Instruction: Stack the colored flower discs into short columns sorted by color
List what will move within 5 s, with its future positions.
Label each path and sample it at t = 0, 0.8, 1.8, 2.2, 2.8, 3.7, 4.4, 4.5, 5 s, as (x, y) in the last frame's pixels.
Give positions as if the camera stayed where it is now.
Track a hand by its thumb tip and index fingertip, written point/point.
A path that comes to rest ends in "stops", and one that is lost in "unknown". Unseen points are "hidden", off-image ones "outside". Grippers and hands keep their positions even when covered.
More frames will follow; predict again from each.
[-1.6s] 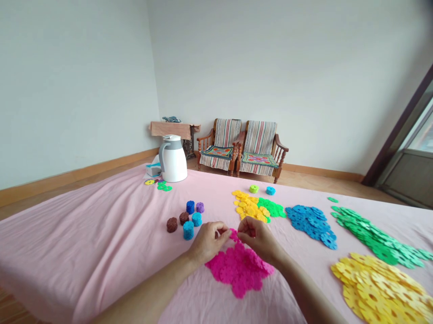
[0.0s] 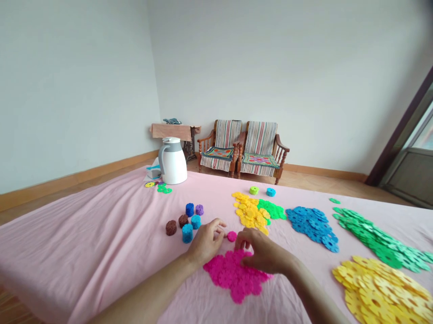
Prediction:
magenta flower disc: hidden hidden hidden hidden hidden hidden (260, 252) (261, 253) (232, 232)
right hand: (249, 261)/(240, 252) (237, 232)/(236, 230) (244, 239)/(235, 230) (238, 243)/(230, 230) (246, 245)/(243, 240) (237, 231)/(239, 235) (269, 257)/(263, 252) (267, 255)/(263, 251) (237, 232)/(237, 232)

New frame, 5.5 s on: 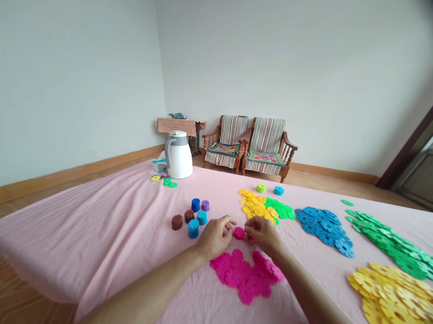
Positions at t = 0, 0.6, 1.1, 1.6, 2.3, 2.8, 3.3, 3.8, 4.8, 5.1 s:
right hand: (248, 230)/(246, 229) (265, 264)/(262, 258) (262, 253)/(256, 246) (267, 268)/(262, 261) (244, 227)/(246, 231) (256, 239)/(247, 240) (252, 239)/(244, 239) (245, 240)/(236, 224) (248, 237)/(244, 233) (255, 260)/(245, 251)

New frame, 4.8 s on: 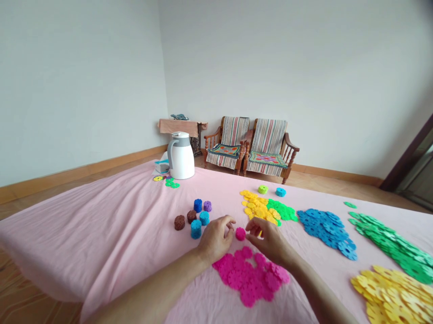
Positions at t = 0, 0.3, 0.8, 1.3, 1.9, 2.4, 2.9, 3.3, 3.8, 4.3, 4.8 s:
magenta flower disc: hidden hidden hidden hidden (260, 260) (256, 248) (242, 230) hidden hidden hidden hidden
magenta flower disc: hidden hidden hidden hidden hidden hidden hidden hidden (241, 256) (246, 230) (241, 233)
left hand: (230, 232)/(237, 224) (236, 239)/(240, 224) (239, 239)/(240, 227) (240, 237)/(241, 231) (241, 240)/(241, 229) (241, 238)/(242, 230) stops
right hand: (250, 238)/(247, 234) (257, 262)/(248, 252) (258, 260)/(251, 249) (243, 236)/(244, 229) (262, 251)/(258, 244) (260, 247)/(260, 245) (245, 228)/(248, 229) (251, 227)/(253, 229) (250, 260)/(242, 254) (250, 229)/(253, 233) (245, 225)/(248, 231)

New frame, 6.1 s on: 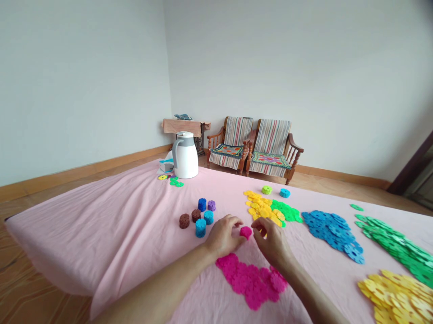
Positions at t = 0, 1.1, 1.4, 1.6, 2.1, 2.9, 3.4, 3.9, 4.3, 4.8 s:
magenta flower disc: hidden hidden hidden hidden (247, 275) (247, 226) (246, 229) hidden hidden hidden
magenta flower disc: hidden hidden hidden hidden hidden hidden hidden (245, 261) (245, 261) (252, 245)
left hand: (245, 237)/(244, 229) (242, 240)/(240, 237) (238, 234)/(239, 234) (236, 234)/(239, 233) (232, 235)/(240, 230) (246, 237)/(247, 229) stops
right hand: (256, 231)/(253, 232) (260, 238)/(253, 239) (257, 260)/(251, 260) (252, 287)/(241, 270) (257, 275)/(247, 265) (252, 225)/(253, 228) (249, 227)/(250, 229) (256, 233)/(256, 238) (256, 268)/(246, 260) (258, 244)/(254, 243)

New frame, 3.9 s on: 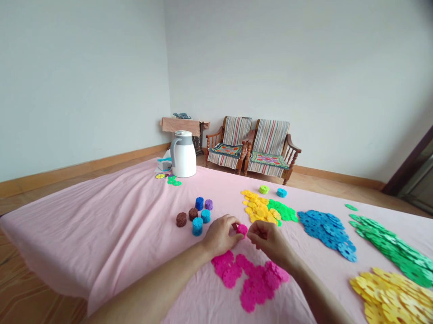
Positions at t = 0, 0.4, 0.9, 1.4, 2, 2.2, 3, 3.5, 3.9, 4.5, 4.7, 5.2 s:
magenta flower disc: (241, 260) (241, 260) (248, 244) (247, 227) (244, 226) hidden hidden hidden hidden hidden hidden hidden
magenta flower disc: hidden hidden hidden hidden hidden (249, 267) (249, 268) (244, 226) (244, 227) hidden hidden hidden
magenta flower disc: hidden hidden hidden hidden hidden hidden hidden hidden hidden (247, 306) (246, 299) (251, 223)
right hand: (252, 232)/(252, 237) (252, 266)/(242, 259) (254, 243)/(250, 242) (248, 229)/(249, 222) (245, 231)/(245, 226) (250, 231)/(250, 226) (255, 262)/(253, 259) (248, 224)/(251, 227) (249, 223)/(252, 227) (260, 297)/(251, 279) (256, 315)/(243, 291) (252, 224)/(253, 230)

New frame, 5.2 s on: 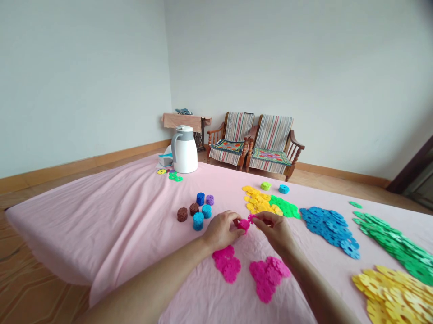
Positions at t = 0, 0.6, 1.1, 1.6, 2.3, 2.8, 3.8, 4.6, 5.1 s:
magenta flower disc stack: (244, 225) (243, 225) (243, 227) (243, 227) (242, 227) (242, 227) (242, 226) (232, 218) (223, 210)
left hand: (244, 231)/(245, 224) (244, 231)/(244, 226) (230, 230)/(235, 226) (230, 232)/(236, 233) (230, 229)/(238, 225) (231, 229)/(239, 228) (223, 262)/(225, 269) (206, 283)/(208, 292) (204, 285)/(210, 293)
right hand: (253, 219)/(253, 225) (249, 221)/(250, 221) (259, 231)/(252, 225) (258, 235)/(248, 233) (258, 235)/(252, 239) (255, 235)/(249, 238) (251, 235)/(247, 219) (240, 226)/(236, 215) (231, 217)/(227, 207)

